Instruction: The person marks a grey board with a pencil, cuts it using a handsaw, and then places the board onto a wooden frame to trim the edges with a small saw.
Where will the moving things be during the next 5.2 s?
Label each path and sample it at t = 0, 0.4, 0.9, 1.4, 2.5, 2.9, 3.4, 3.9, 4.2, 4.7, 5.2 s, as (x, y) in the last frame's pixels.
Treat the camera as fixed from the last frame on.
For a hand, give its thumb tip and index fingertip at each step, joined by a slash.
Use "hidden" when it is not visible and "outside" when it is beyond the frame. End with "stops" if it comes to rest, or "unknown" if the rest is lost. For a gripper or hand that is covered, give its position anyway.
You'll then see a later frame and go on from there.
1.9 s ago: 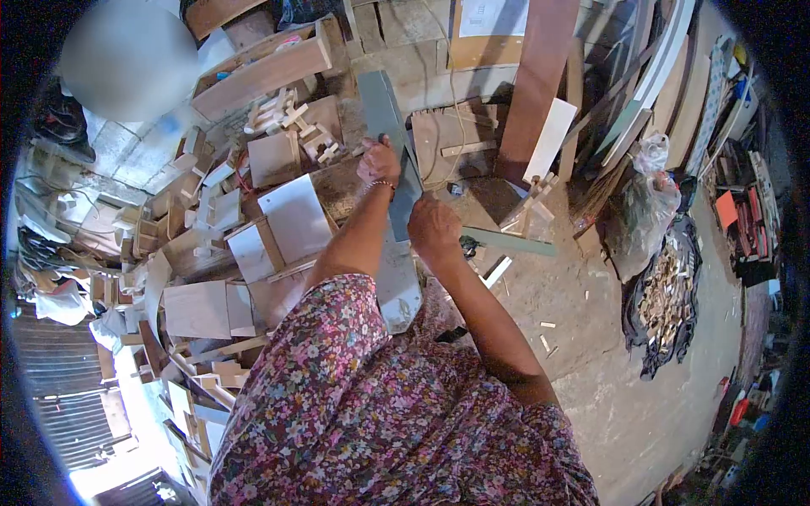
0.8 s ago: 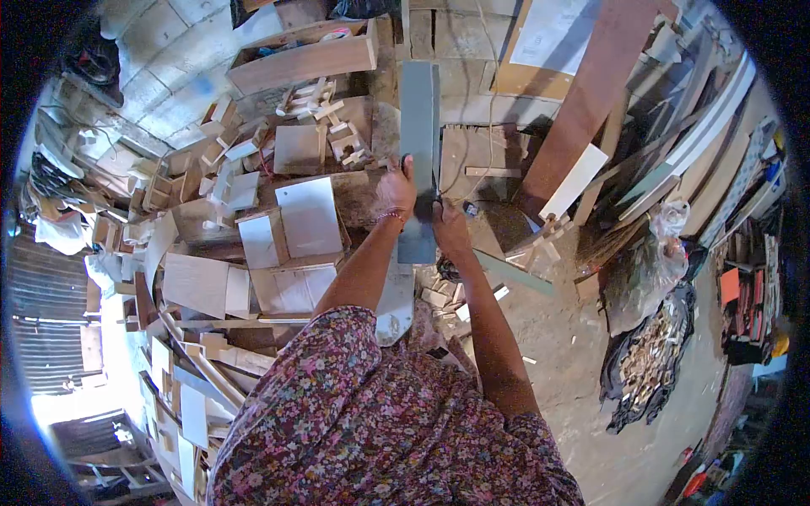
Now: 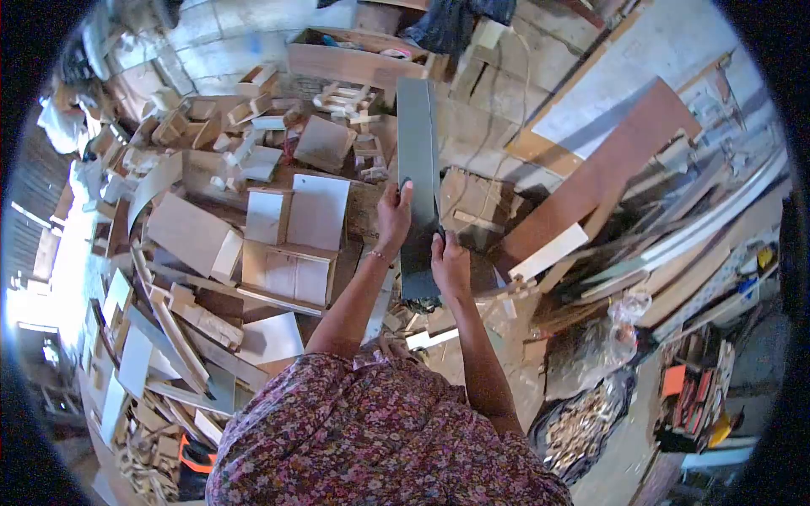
long grey board: (418, 187) (356, 254) (309, 418) outside outside outside outside outside outside outside outside
small thin saw with black handle: (437, 187) (373, 242) (313, 405) (273, 489) outside outside outside outside outside outside hidden
left hand: (408, 184)/(403, 193) (370, 258)/(366, 253) (329, 418)/(319, 409) outside outside outside outside outside outside unknown
right hand: (437, 236)/(443, 240) (405, 281)/(414, 273) (375, 415)/(378, 403) (334, 497)/(330, 482) outside outside outside outside outside outside outside

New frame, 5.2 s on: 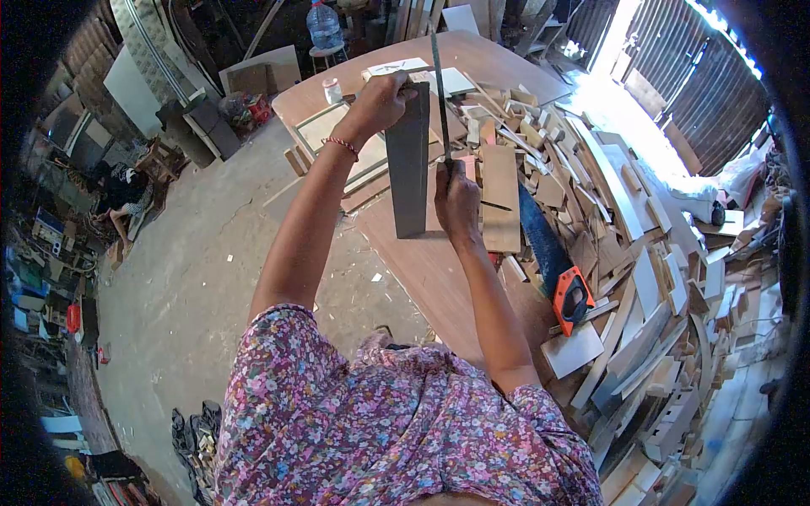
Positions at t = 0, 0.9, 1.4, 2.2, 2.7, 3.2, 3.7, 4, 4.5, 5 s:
long grey board: (408, 161) (412, 162) (412, 163) (410, 167) (414, 179) (412, 182) (417, 181) (414, 175) (418, 169) (422, 172)
small thin saw with black handle: (443, 114) (425, 96) (426, 102) (432, 198) (429, 199) (430, 207) (431, 178) (429, 177) hidden hidden
left hand: (413, 91)/(406, 88) (415, 94)/(407, 92) (416, 95)/(406, 94) (426, 94)/(409, 89) (445, 106)/(421, 104) (437, 105)/(420, 106) (435, 108)/(423, 105) (449, 107)/(424, 94) (414, 180)/(395, 170) (400, 179)/(400, 182)
right hand: (443, 170)/(449, 169) (440, 167)/(448, 167) (441, 172)/(447, 173) (431, 231)/(437, 233) (425, 234)/(435, 234) (433, 226)/(441, 231) (421, 209)/(428, 213) (421, 207)/(429, 211) (424, 213)/(431, 217) (419, 224)/(423, 222)

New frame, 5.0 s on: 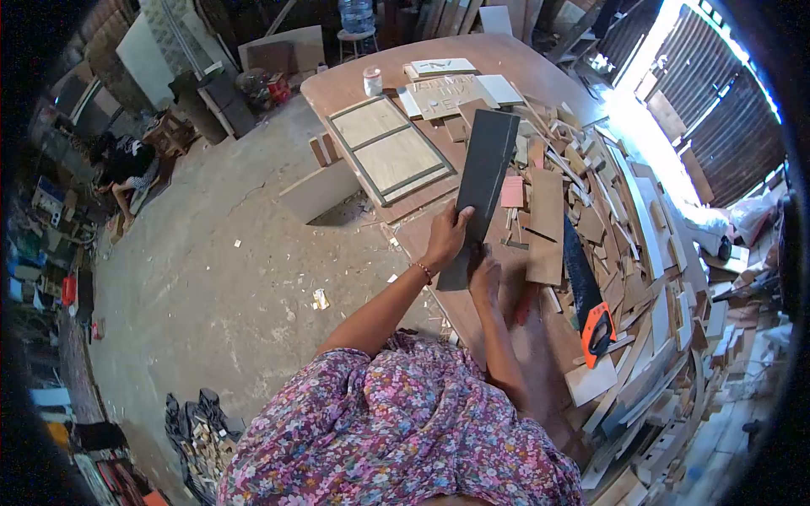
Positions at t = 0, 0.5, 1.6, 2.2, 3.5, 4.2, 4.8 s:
long grey board: (481, 196) (479, 227) (465, 196) stops
left hand: (469, 209)/(464, 209) (475, 221)/(469, 227) (363, 207)/(361, 205) (348, 160)/(343, 154) (355, 143)/(354, 139) stops
right hand: (477, 254)/(480, 252) (480, 261)/(487, 272) (433, 178)/(442, 173) (424, 148)/(430, 143) (395, 128)/(394, 125) stops

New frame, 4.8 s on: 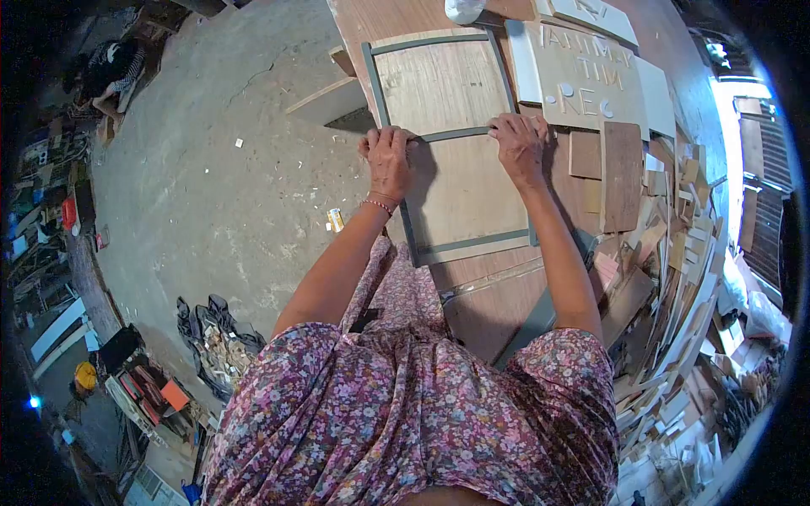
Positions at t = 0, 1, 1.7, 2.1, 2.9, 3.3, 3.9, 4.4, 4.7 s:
left hand: (412, 145)/(410, 138) (410, 161)/(414, 139) (409, 163)/(416, 138) (406, 167)/(414, 141) (436, 206)/(436, 181) (422, 199)/(414, 171) (421, 180)/(410, 156) (417, 175)/(405, 160) (424, 179)/(411, 161)
right hand: (497, 131)/(495, 124) (511, 130)/(511, 124) (467, 148)/(467, 120) (467, 150)/(471, 120) (507, 172)/(513, 151) (516, 137)/(520, 120) (516, 135)/(512, 118) stops

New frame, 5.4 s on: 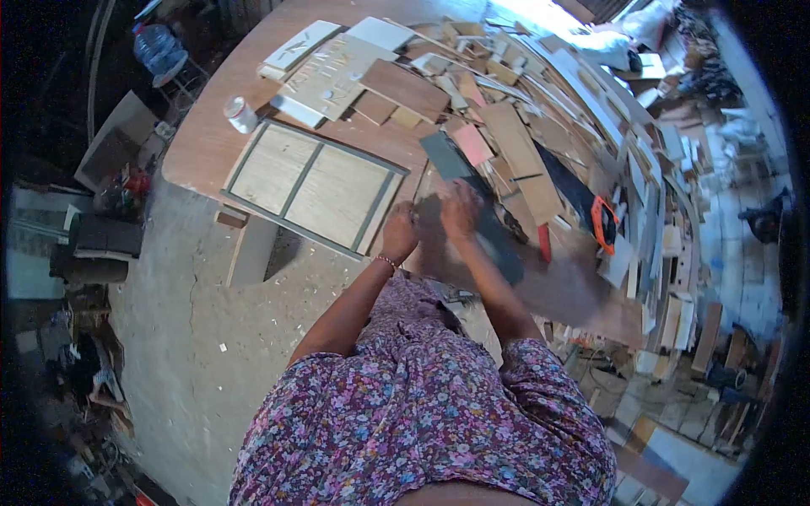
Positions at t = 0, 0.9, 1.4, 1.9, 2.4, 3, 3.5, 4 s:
long grey board: (476, 213) (489, 213) (495, 207) (479, 199) (522, 215) (633, 289) (650, 344) (636, 374)
small thin saw with black handle: (502, 209) (505, 196) (512, 197) (493, 190) (539, 206) (647, 298) (666, 353) (648, 379)
left hand: (416, 220)/(410, 206) (480, 207)/(461, 207) (477, 207)/(460, 205) (468, 196)/(466, 193) (500, 221)/(503, 219) (610, 286)/(613, 284) (634, 333)/(630, 332) (631, 366)/(626, 363)
right hand: (445, 199)/(449, 183) (503, 228)/(507, 222) (505, 227)/(507, 222) (484, 222)/(486, 222) (510, 243)/(510, 247) (607, 309)/(601, 311) (633, 352)/(628, 352) (620, 378)/(613, 378)

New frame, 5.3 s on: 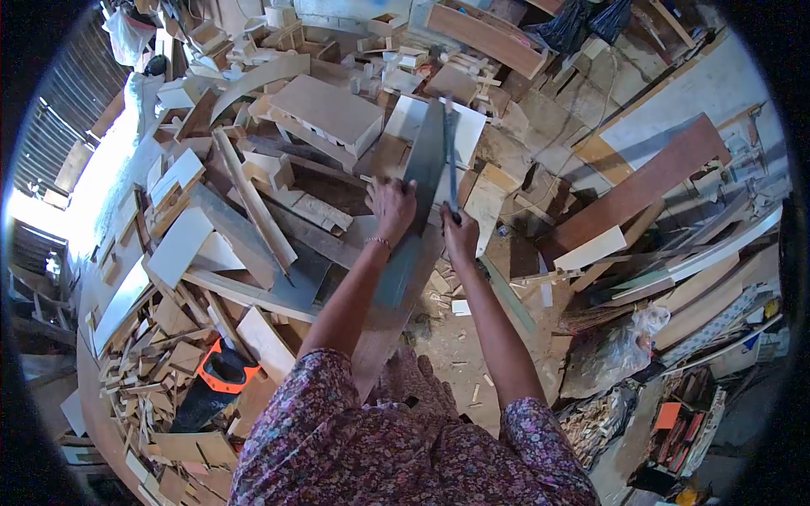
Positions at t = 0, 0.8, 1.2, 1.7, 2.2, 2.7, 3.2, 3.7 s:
long grey board: (418, 200) (408, 188) (446, 185) (399, 317) (322, 447) (325, 452) (303, 449) (291, 447)
small thin saw with black handle: (452, 171) (475, 158) (518, 166) (486, 257) (384, 408) (400, 447) (384, 437) (364, 436)
wooden box with white panels: (433, 158) (438, 155) (475, 167) (428, 272) (345, 422) (355, 443) (337, 436) (323, 435)
left hand: (415, 185)/(399, 187) (407, 167)/(393, 167) (444, 181)/(429, 175) (392, 310)/(375, 300) (310, 438)/(302, 426) (323, 445)/(314, 434) (299, 437)/(293, 426) (287, 438)/(278, 429)
right hand: (441, 208)/(444, 218) (461, 176)/(454, 181) (502, 193)/(494, 195) (470, 293)/(462, 291) (377, 435)/(371, 428) (380, 464)/(375, 460) (364, 455)/(359, 452) (348, 454)/(344, 450)

